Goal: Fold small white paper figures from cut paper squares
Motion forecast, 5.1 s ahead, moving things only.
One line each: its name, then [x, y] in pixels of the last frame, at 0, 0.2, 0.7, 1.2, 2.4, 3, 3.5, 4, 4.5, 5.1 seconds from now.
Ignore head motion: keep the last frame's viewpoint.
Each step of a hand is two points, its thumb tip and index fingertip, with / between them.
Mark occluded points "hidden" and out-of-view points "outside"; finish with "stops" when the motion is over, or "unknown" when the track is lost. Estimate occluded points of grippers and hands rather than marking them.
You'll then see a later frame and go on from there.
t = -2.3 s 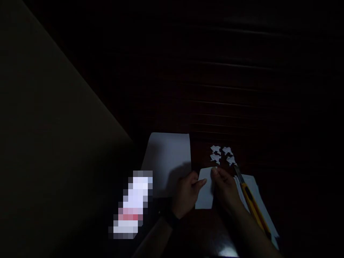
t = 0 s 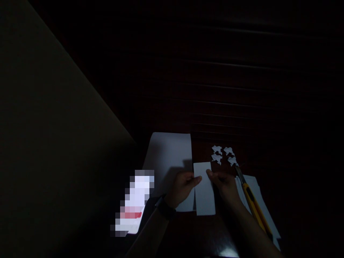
folded white paper sheet: [201, 191] [203, 191] [200, 189] [199, 186] [196, 182] [193, 184] [190, 184] [206, 218] [206, 226] [199, 206]
left hand: [203, 178]/[202, 184] [203, 179]/[202, 187] [201, 177]/[199, 185] [199, 175]/[198, 183] [194, 172]/[195, 178] [192, 170]/[192, 178] [187, 168]/[187, 176] [189, 186]/[190, 173] [193, 201]/[193, 205] [185, 190]/[186, 191]
right hand: [210, 173]/[209, 181] [211, 172]/[212, 182] [210, 173]/[208, 181] [208, 175]/[207, 184] [208, 175]/[206, 186] [207, 180]/[210, 190] [213, 176]/[215, 189] [206, 197]/[207, 201] [203, 205]/[201, 208] [205, 184]/[204, 173]

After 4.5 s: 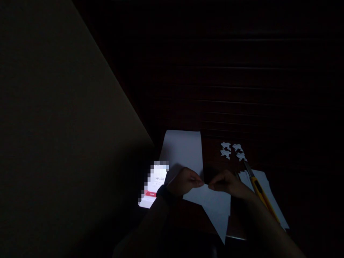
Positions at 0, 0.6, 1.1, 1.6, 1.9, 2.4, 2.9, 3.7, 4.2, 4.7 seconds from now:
folded white paper sheet: [214, 204] [208, 188] [214, 192] [220, 183] [214, 197] [213, 202] [205, 193] [225, 216] [193, 195] [197, 200]
yellow utility knife: [261, 194] [261, 194] [261, 194] [261, 194] [261, 194] [261, 194] [261, 194] [261, 194] [251, 177] [251, 176]
left hand: [203, 183]/[203, 187] [196, 173]/[197, 176] [202, 184]/[204, 185] [189, 164]/[193, 166] [203, 181]/[203, 182] [201, 179]/[201, 182] [192, 176]/[193, 178] [196, 203]/[199, 193] [188, 208]/[190, 198] [207, 226]/[198, 201]
right hand: [211, 187]/[210, 190] [214, 170]/[213, 163] [215, 171]/[219, 178] [223, 164]/[226, 171] [214, 181]/[213, 184] [217, 185]/[216, 189] [212, 180]/[209, 181] [226, 192]/[236, 202] [252, 194]/[258, 197] [259, 199]/[257, 195]

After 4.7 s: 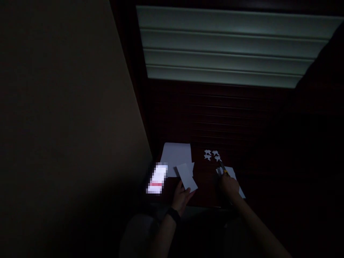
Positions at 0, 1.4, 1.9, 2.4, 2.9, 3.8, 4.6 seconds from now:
folded white paper sheet: [187, 176] [197, 185] [196, 185] hidden hidden hidden [192, 185]
yellow utility knife: [225, 173] [213, 187] [212, 189] [210, 192] stops
left hand: [192, 188]/[187, 179] [193, 180]/[196, 178] [195, 181]/[199, 174] unknown
right hand: [224, 179]/[224, 178] [216, 193]/[216, 190] [215, 193]/[211, 186] [212, 196]/[208, 189] [211, 197]/[206, 189] [214, 202]/[208, 194] [211, 198]/[208, 192]

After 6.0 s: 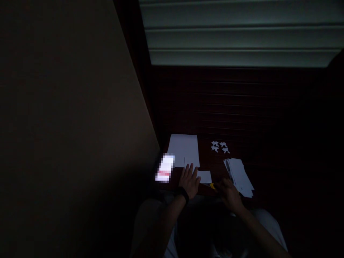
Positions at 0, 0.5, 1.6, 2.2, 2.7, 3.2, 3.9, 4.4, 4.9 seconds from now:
yellow utility knife: [214, 187] [213, 186] [212, 187] [208, 186] [210, 190] [226, 174] [214, 179] [214, 177] [216, 181]
right hand: [219, 189]/[212, 183] [216, 189]/[212, 181] [215, 189]/[216, 182] [211, 186]/[212, 184] [212, 191]/[213, 188] [227, 178]/[228, 175] [215, 182]/[213, 177] [217, 180]/[213, 173] [219, 184]/[214, 177]

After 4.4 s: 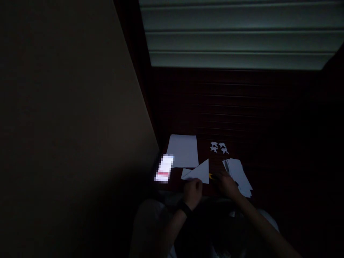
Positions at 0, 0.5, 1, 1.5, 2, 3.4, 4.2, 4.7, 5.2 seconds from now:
folded white paper sheet: [199, 173] [202, 174] [199, 175] [199, 175] hidden [198, 179] [192, 172] [192, 168] [190, 167]
yellow utility knife: [213, 176] [215, 180] [211, 182] [210, 183] [210, 184] [239, 165] [237, 172] [237, 172] [241, 169]
white paper strip: hidden hidden hidden hidden hidden hidden [194, 173] [225, 166] [227, 166]
left hand: [203, 181]/[205, 184] [201, 178]/[203, 169] stops
right hand: [216, 180]/[212, 173] [218, 184]/[214, 177] [216, 187]/[210, 181] [214, 188]/[209, 180] [216, 189]/[209, 181] [237, 167]/[237, 168] [197, 177]/[199, 180] [232, 171]/[232, 172] unknown

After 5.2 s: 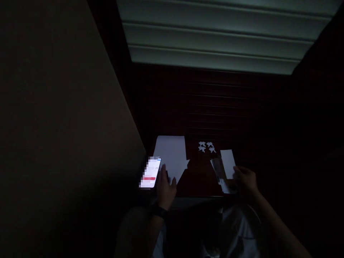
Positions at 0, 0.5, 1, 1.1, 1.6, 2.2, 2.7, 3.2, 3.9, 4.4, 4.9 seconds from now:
folded white paper sheet: [176, 171] [180, 171] [180, 171] [180, 171] [180, 171] [180, 171] [176, 170] [182, 171] [194, 160] [197, 169] [200, 173]
yellow utility knife: [225, 170] [228, 167] [232, 165] [239, 162] [229, 168] [226, 180] stops
white paper strip: [213, 168] [214, 169] [225, 166] [228, 166] [225, 165] [223, 177] stops
left hand: [178, 178]/[170, 166] [212, 177]/[211, 181] [218, 173]/[218, 176] [221, 172]/[221, 176] [225, 172]/[226, 179] [189, 186]/[182, 174] [188, 193]/[180, 179] [179, 207]/[175, 193] [182, 177]/[186, 182] [183, 189]/[179, 191] [175, 177]/[180, 175]

